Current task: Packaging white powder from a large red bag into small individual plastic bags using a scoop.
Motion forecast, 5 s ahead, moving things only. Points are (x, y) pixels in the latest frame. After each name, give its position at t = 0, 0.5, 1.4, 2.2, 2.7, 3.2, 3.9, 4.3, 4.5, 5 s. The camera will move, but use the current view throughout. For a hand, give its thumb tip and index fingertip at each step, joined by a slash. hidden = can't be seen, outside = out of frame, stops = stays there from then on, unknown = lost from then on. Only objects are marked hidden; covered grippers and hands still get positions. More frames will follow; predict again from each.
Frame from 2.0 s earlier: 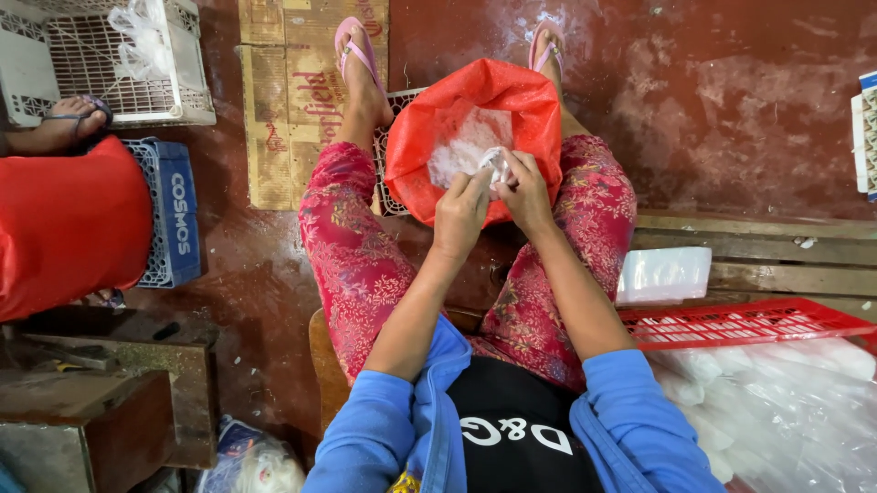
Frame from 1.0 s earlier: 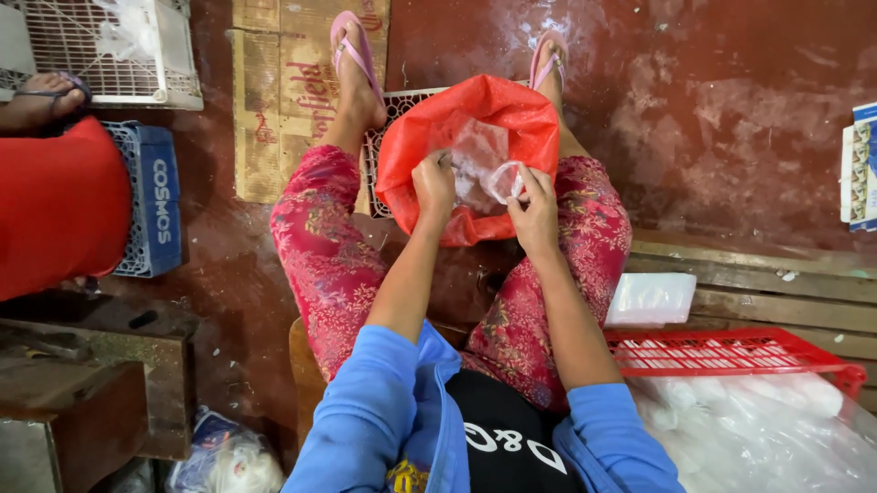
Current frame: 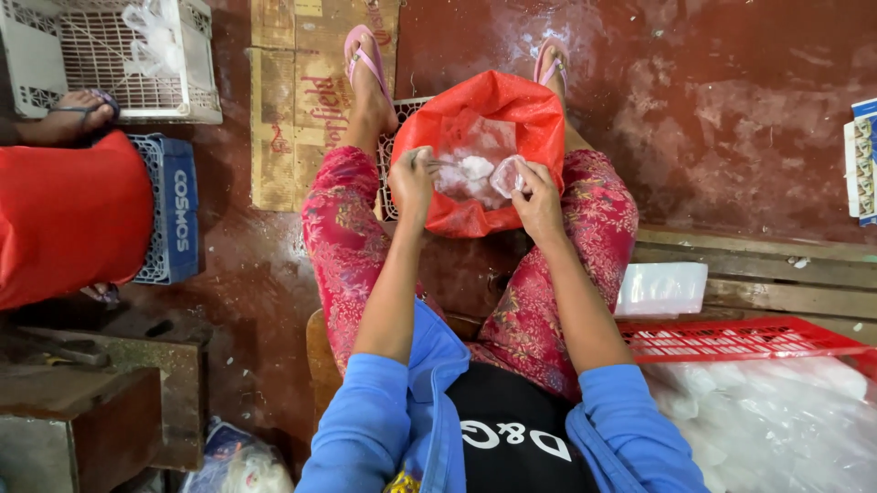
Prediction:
metal spoon: (455, 164) (455, 171) (502, 164) (456, 138) (457, 153) (461, 160) (459, 171) (480, 176) (497, 179) (490, 165)
left hand: (424, 151)/(429, 147) (417, 156)/(422, 150) (498, 185)/(506, 177) (450, 136)/(450, 127) (452, 147)/(455, 142) (430, 155)/(431, 149) (433, 161)/(432, 152) (477, 175)/(479, 178) (494, 194)/(503, 188) (467, 189)/(475, 180)
right hand: (513, 192)/(514, 159) (500, 194)/(502, 157) (508, 183)/(524, 143) (517, 183)/(527, 142) (520, 186)/(528, 145) (518, 189)/(524, 148) (501, 189)/(501, 149) (500, 187)/(505, 146) (506, 183)/(517, 140) (506, 187)/(510, 149)

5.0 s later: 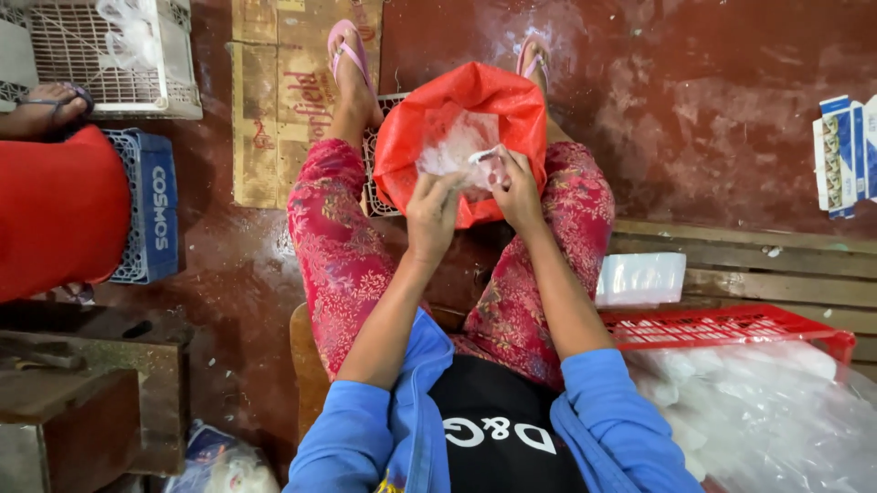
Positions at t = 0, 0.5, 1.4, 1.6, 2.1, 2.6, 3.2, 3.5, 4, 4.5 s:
metal spoon: (478, 162) (442, 167) (435, 177) (431, 164) (441, 160) (441, 165) (426, 166) (415, 177) (422, 182) (458, 183)
small clear plastic bag: (492, 167) (485, 173) (486, 172) (488, 173) (491, 170) (494, 169) (488, 172) (476, 174) (465, 181) (481, 172)
left hand: (456, 185)/(464, 176) (436, 174)/(439, 166) (424, 163)/(422, 159) (421, 164)/(419, 167) (451, 162)/(447, 157) (438, 159)/(442, 160) (399, 164)/(405, 157) (383, 172)/(387, 161) (415, 175)/(416, 168) (462, 196)/(468, 189)
right hand: (493, 185)/(497, 147) (490, 188)/(485, 160) (493, 174)/(490, 158) (495, 174)/(491, 158) (498, 174)/(495, 158) (501, 173)/(498, 156) (492, 178)/(493, 156) (475, 185)/(476, 157) (474, 194)/(472, 158) (480, 187)/(491, 147)

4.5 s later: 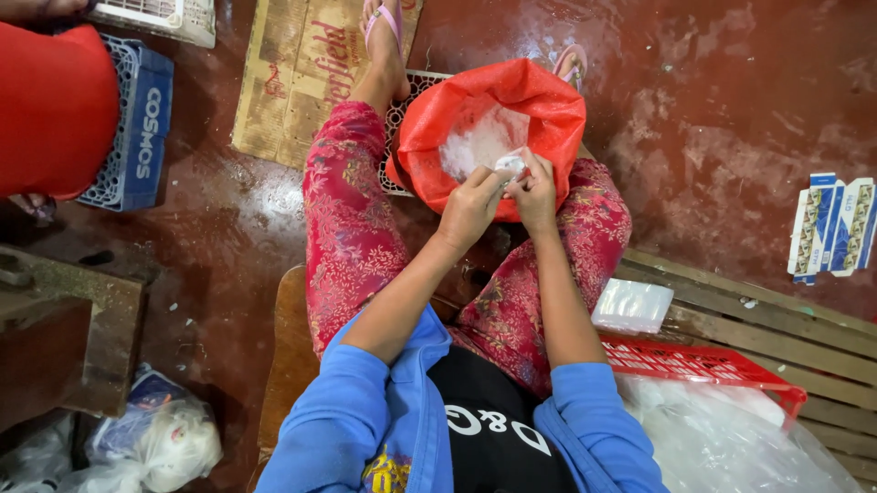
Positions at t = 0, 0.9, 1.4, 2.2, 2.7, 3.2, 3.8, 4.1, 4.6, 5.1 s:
metal spoon: (502, 171) (476, 150) (457, 148) (469, 154) (464, 150) (478, 158) (505, 167) (517, 165) (493, 127) (480, 132)
left hand: (502, 185)/(511, 179) (468, 142)/(475, 133) (458, 153)/(456, 147) (462, 153)/(461, 148) (441, 144)/(439, 139) (452, 147)/(452, 141) (501, 167)/(504, 160) (514, 176)/(516, 171) (482, 133)/(488, 126) (475, 132)/(480, 127)
right hand: (507, 182)/(526, 144) (527, 184)/(547, 145) (525, 183)/(543, 143) (526, 186)/(545, 146) (521, 184)/(537, 144) (514, 183)/(530, 142) (514, 180)/(530, 142) (516, 177)/(529, 143) (530, 175)/(540, 145) (528, 180)/(540, 147)

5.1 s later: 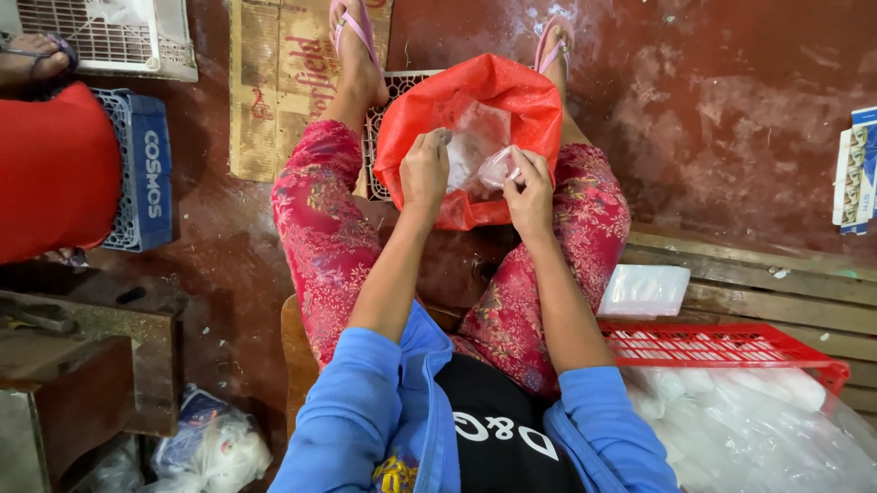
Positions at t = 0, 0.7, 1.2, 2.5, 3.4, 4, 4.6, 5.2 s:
metal spoon: (448, 140) (446, 150) (441, 157) (484, 175) (437, 156) (443, 159) (443, 157) (430, 156)
left hand: (442, 140)/(447, 134) (446, 151)/(450, 146) (429, 158)/(430, 148) (486, 186)/(494, 182) (439, 154)/(438, 151) (442, 160)/(444, 156) (441, 156)/(439, 152) (412, 160)/(408, 153)

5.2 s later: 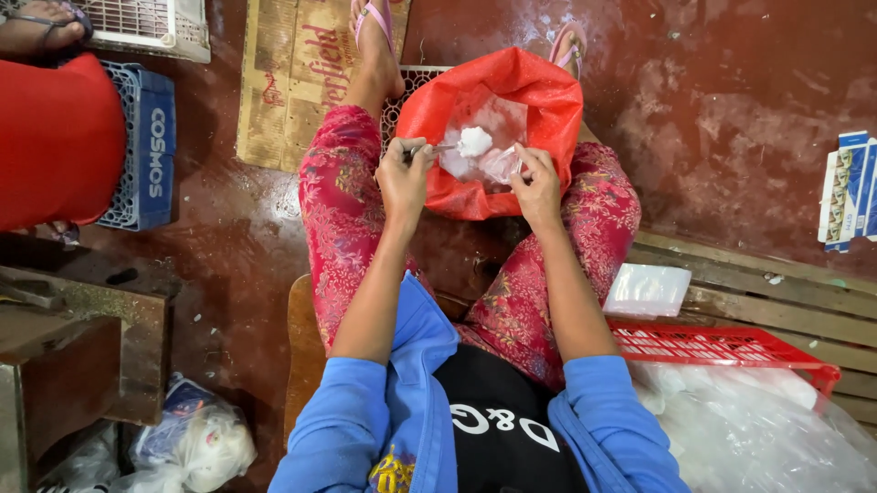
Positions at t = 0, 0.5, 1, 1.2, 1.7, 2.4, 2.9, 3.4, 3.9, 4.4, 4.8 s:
metal spoon: (447, 145) (467, 163) (498, 171) (511, 156) (478, 147) (472, 138) (468, 142) hidden hidden hidden hidden
small clear plastic bag: (502, 163) (500, 164) (508, 157) (515, 158) (518, 163) (514, 166) (517, 160) (514, 164) (558, 135) (573, 114) (523, 65)
left hand: (428, 148)/(425, 141) (450, 162)/(446, 155) (498, 177)/(502, 175) (502, 176)/(507, 174) (476, 153)/(478, 150) (467, 142)/(464, 145) (462, 150)/(462, 152) (506, 161)/(499, 166) (548, 143)/(545, 146) (555, 110)/(553, 118) (502, 74)/(506, 82)
right hand: (515, 174)/(517, 141) (510, 174)/(515, 139) (510, 172)/(522, 133) (517, 172)/(534, 133) (532, 176)/(544, 138) (546, 174)/(537, 152) (545, 171)/(536, 151) (545, 164)/(545, 140) (587, 138)/(597, 105) (599, 146)/(600, 132) (472, 149)/(471, 147)

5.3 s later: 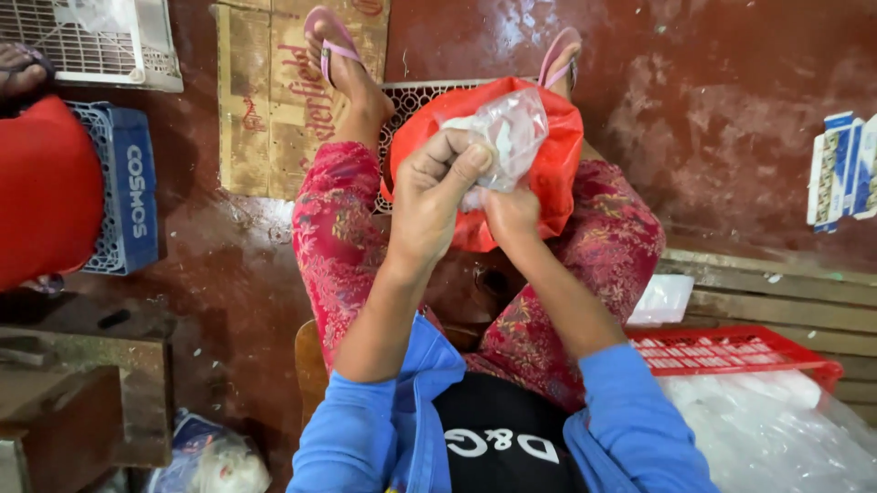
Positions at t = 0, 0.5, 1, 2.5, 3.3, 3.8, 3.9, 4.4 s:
small clear plastic bag: (504, 138) (504, 144) (509, 148) (510, 151) (506, 163) (509, 160) (508, 157) (518, 163)
left hand: (486, 148)/(490, 154) (486, 157)/(493, 161) (487, 161)/(493, 165) (490, 165)/(496, 172) (486, 172)/(490, 179) (488, 168)/(495, 175) (488, 168)/(493, 174) (496, 171)/(500, 180)
right hand: (502, 197)/(501, 203) (521, 198)/(523, 205) (514, 193)/(516, 195) (525, 191)/(526, 194) (512, 197)/(520, 199) (517, 193)/(518, 192) (519, 192)/(520, 192) (511, 198)/(514, 197)

